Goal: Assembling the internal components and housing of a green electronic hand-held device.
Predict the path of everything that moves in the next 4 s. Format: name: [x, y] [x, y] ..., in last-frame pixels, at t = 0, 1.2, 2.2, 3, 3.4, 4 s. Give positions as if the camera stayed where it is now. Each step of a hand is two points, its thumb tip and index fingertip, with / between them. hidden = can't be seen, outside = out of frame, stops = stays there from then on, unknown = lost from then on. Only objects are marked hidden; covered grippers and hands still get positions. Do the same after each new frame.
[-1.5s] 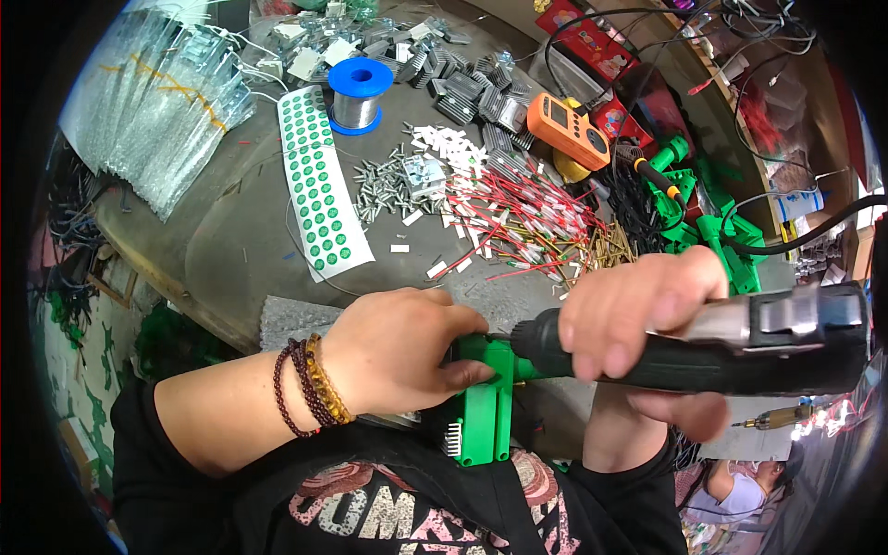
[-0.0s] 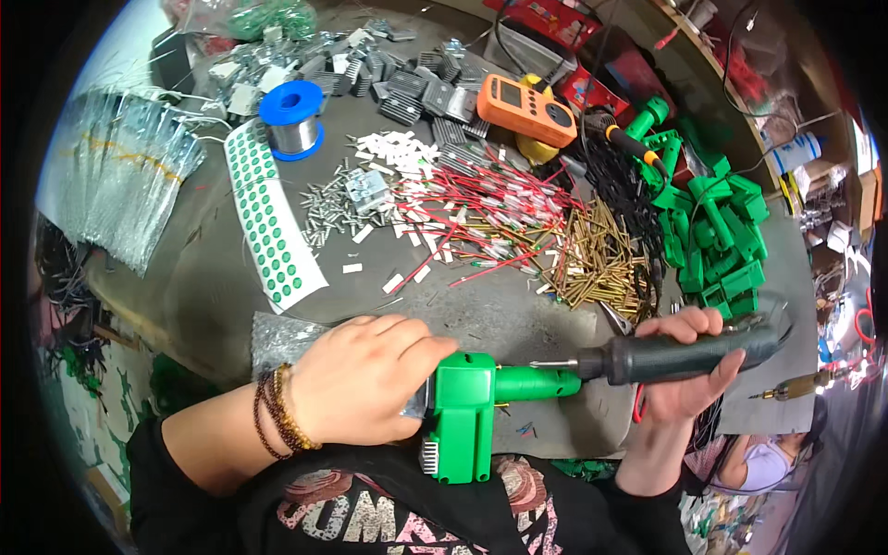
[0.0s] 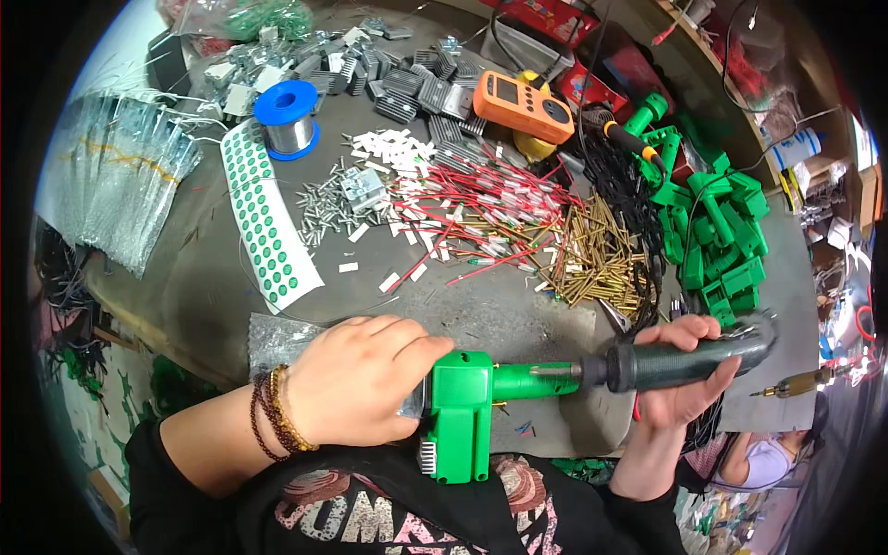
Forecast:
black electric screwdriver: [673, 362] [624, 402] [627, 401] [625, 401] [621, 400] [626, 407]
right hand: [736, 365]/[714, 324] [681, 406]/[674, 374] [682, 407]/[676, 370] [676, 406]/[669, 377] [670, 409]/[658, 384] [678, 427]/[678, 387]

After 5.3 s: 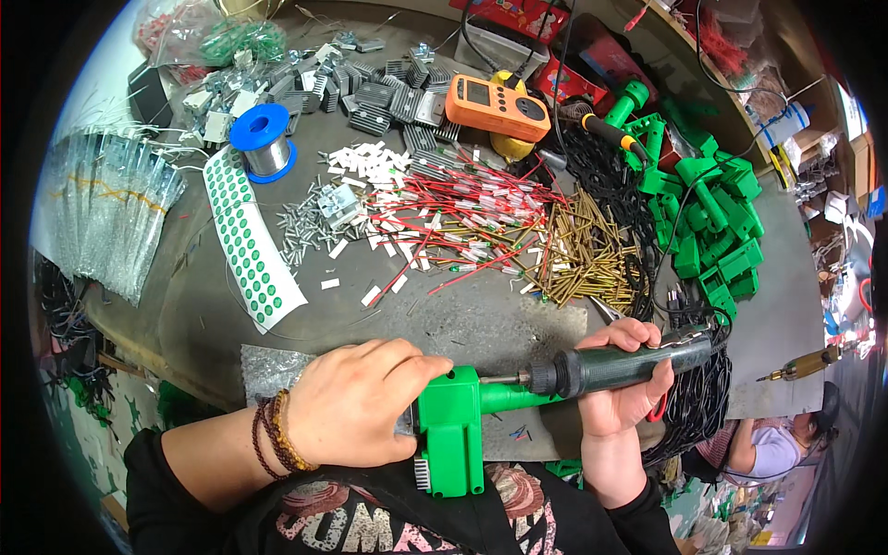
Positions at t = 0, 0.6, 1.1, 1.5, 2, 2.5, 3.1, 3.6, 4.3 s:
black electric screwdriver: [622, 365] [624, 360] [630, 353] [632, 352] [626, 351] [618, 362] [631, 366] [652, 368] [653, 363]
left hand: [411, 427]/[444, 366] [418, 424]/[445, 357] [424, 444]/[413, 365] [425, 443]/[417, 364] [387, 439]/[403, 352] [375, 441]/[408, 354] [430, 436]/[412, 354] [434, 439]/[421, 377] [444, 433]/[420, 370]
right hand: [669, 367]/[660, 343] [670, 363]/[660, 335] [667, 359]/[658, 328] [665, 357]/[657, 330] [662, 356]/[658, 318] [655, 363]/[652, 327] [662, 373]/[664, 326] [666, 374]/[670, 336] [673, 381]/[683, 328]

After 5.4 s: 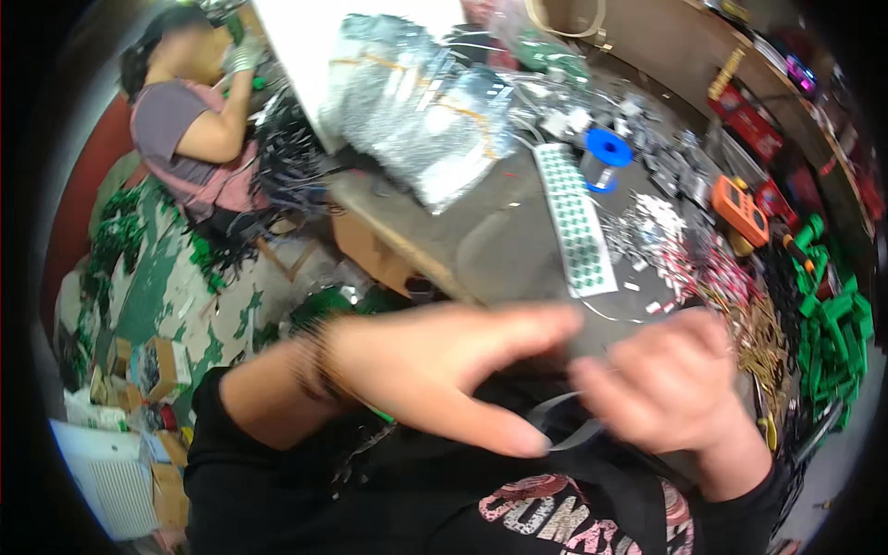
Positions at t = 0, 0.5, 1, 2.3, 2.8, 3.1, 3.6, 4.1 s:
black rubber gasket: hidden hidden hidden [770, 288] [724, 396] [693, 398] [663, 405] [659, 418]
left hand: [506, 447]/[552, 337] [296, 261]/[295, 261] [403, 380]/[407, 363] [648, 425]/[669, 396] [677, 402]/[675, 398] [670, 429]/[698, 384] [649, 433]/[681, 382] [650, 436]/[680, 403]
right hand: [620, 387]/[605, 379] [700, 461]/[701, 454] [674, 472]/[673, 460] [767, 297]/[766, 289] [731, 413]/[726, 409] [688, 431]/[691, 419] [674, 428]/[689, 427] [795, 378]/[796, 375]

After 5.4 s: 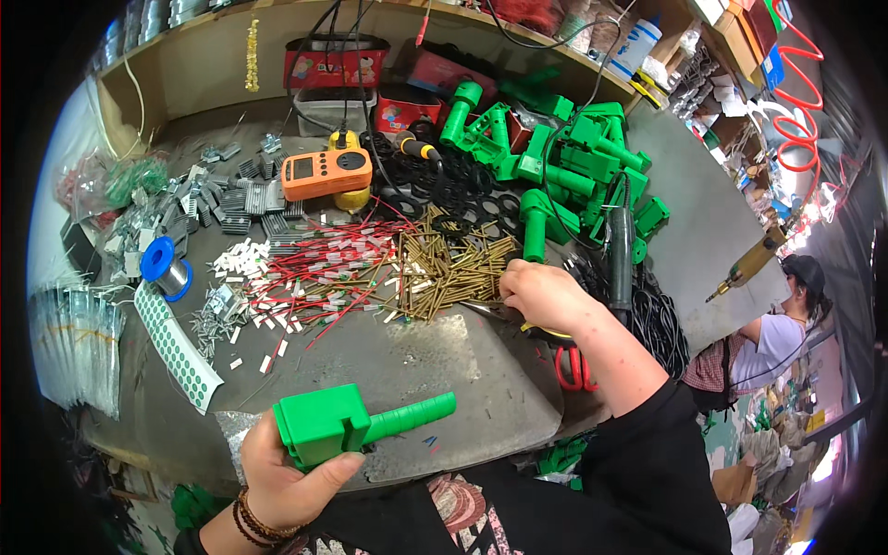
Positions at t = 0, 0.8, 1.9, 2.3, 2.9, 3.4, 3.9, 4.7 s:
black electric screwdriver: [619, 258] [619, 258] [619, 258] [619, 258] [619, 258] [619, 258] [623, 253] [561, 384]
bubble-wrapped heating element with white leads: [250, 441] [250, 441] [250, 441] [250, 441] [289, 441] [278, 440] stops
green plastic housing half: [333, 425] [308, 379] [300, 402] [302, 396] [405, 399] [386, 401] [385, 412] [386, 409]
long brass screws: hidden [402, 410] [348, 406] [358, 398] hidden hidden hidden [415, 437]
left hand: [355, 459]/[325, 411] [283, 381]/[296, 351] [327, 437]/[321, 384] [334, 439]/[334, 371] [380, 457]/[358, 399] [398, 464]/[373, 398] [421, 458]/[398, 404] [424, 456]/[398, 402]
right hand: [512, 298]/[512, 294] [446, 392]/[438, 386] [398, 417]/[358, 388] [398, 425]/[354, 373] [465, 430]/[436, 394] [445, 424]/[422, 397] [612, 278]/[643, 252] [625, 374]/[606, 335]

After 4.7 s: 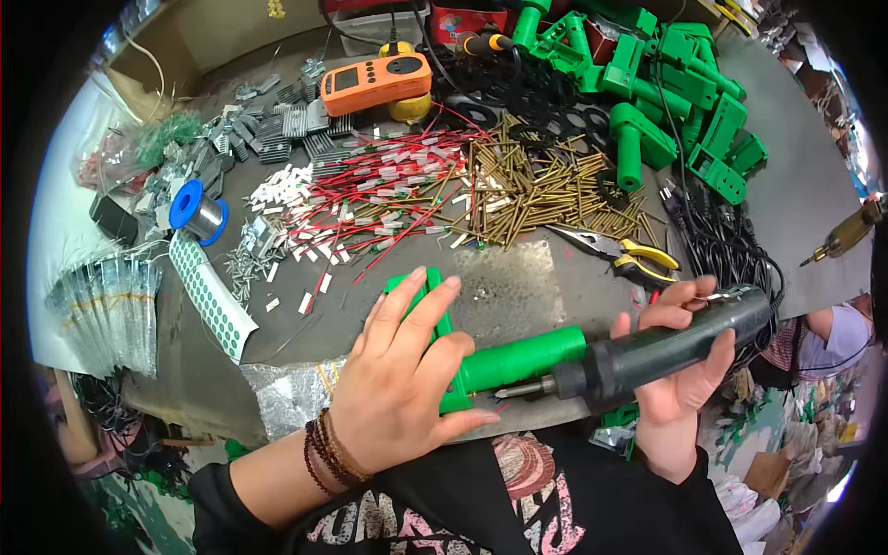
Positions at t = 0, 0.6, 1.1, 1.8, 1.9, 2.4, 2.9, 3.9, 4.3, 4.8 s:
black electric screwdriver: [663, 347] [640, 353] [632, 362] [630, 377] [632, 378] [645, 327] [623, 311] [619, 307] [784, 235] [718, 223]
bubble-wrapped heating element with white leads: [312, 394] [310, 397] [310, 395] [312, 395] [313, 394] [336, 392] [340, 391] [327, 387] [337, 403] [337, 403]
green plastic housing half: [444, 358] [444, 356] [442, 354] [440, 358] [441, 357] [426, 356] [420, 346] [408, 357] [410, 375] [410, 375]
sheet of round green stickers: [208, 298] [208, 298] [208, 298] [208, 298] [208, 298] [208, 298] [208, 298] [208, 298] [213, 296] [265, 258]
long brass screws: [476, 394] hidden hidden hidden hidden [462, 352] hidden hidden hidden hidden
left hand: [485, 417]/[459, 350] [467, 402]/[456, 353] [463, 399]/[456, 353] [455, 399]/[452, 357] [454, 398]/[453, 355] [407, 370]/[376, 275] [402, 375]/[384, 271] [415, 422]/[397, 275] [227, 322]/[229, 281] [225, 290]/[219, 276]
right hand: [733, 343]/[717, 288] [699, 360]/[687, 305] [687, 383]/[679, 318] [700, 412]/[692, 351] [697, 420]/[695, 358] [709, 340]/[702, 295] [694, 326]/[683, 279] [693, 315]/[677, 259] [768, 262]/[749, 205] [586, 285]/[591, 213]

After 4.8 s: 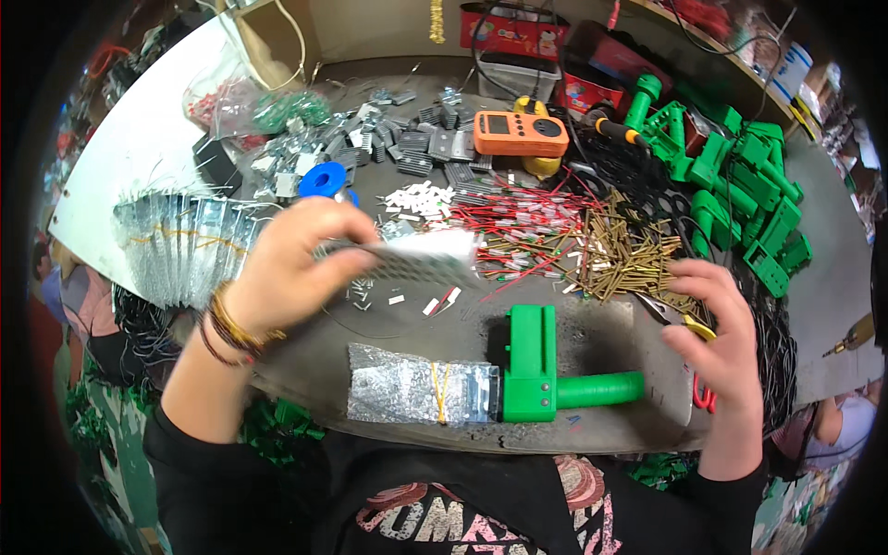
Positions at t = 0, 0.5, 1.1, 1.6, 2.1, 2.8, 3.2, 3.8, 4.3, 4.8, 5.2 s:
black electric screwdriver: [762, 309] [716, 298] stops
bubble-wrapped heating element with white leads: [423, 388] [423, 388] [423, 388] [420, 398] [415, 411] [399, 384] [391, 381] [388, 381] [380, 376] stops
black rubber gasket: [501, 394] hidden hidden [505, 415] [506, 426] hidden hidden hidden hidden hidden hidden
green plastic housing half: [531, 375] [531, 375] [531, 375] [544, 399] [552, 424] [517, 404] [511, 397] [513, 392] [503, 405] stops
sheet of round green stickers: [402, 255] [523, 355] [495, 358] [405, 181] stops
left hand: [368, 272]/[370, 258] [490, 364]/[494, 351] [470, 345]/[473, 325] [477, 440]/[493, 401] [473, 439]/[492, 426] [494, 399]/[490, 381] [492, 407]/[503, 394] [496, 411]/[493, 399] [503, 370]/[487, 364] [502, 345]/[481, 352] [502, 345]/[480, 351]
right hand: [663, 338]/[678, 285] [588, 364]/[590, 343] [564, 365]/[564, 357] [561, 331]/[553, 337] [549, 388]/[540, 367] [563, 270]/[567, 260] [562, 263]/[564, 255] [587, 278]/[572, 267] [562, 321]/[565, 300] [552, 387]/[537, 372] [542, 385]/[539, 376]

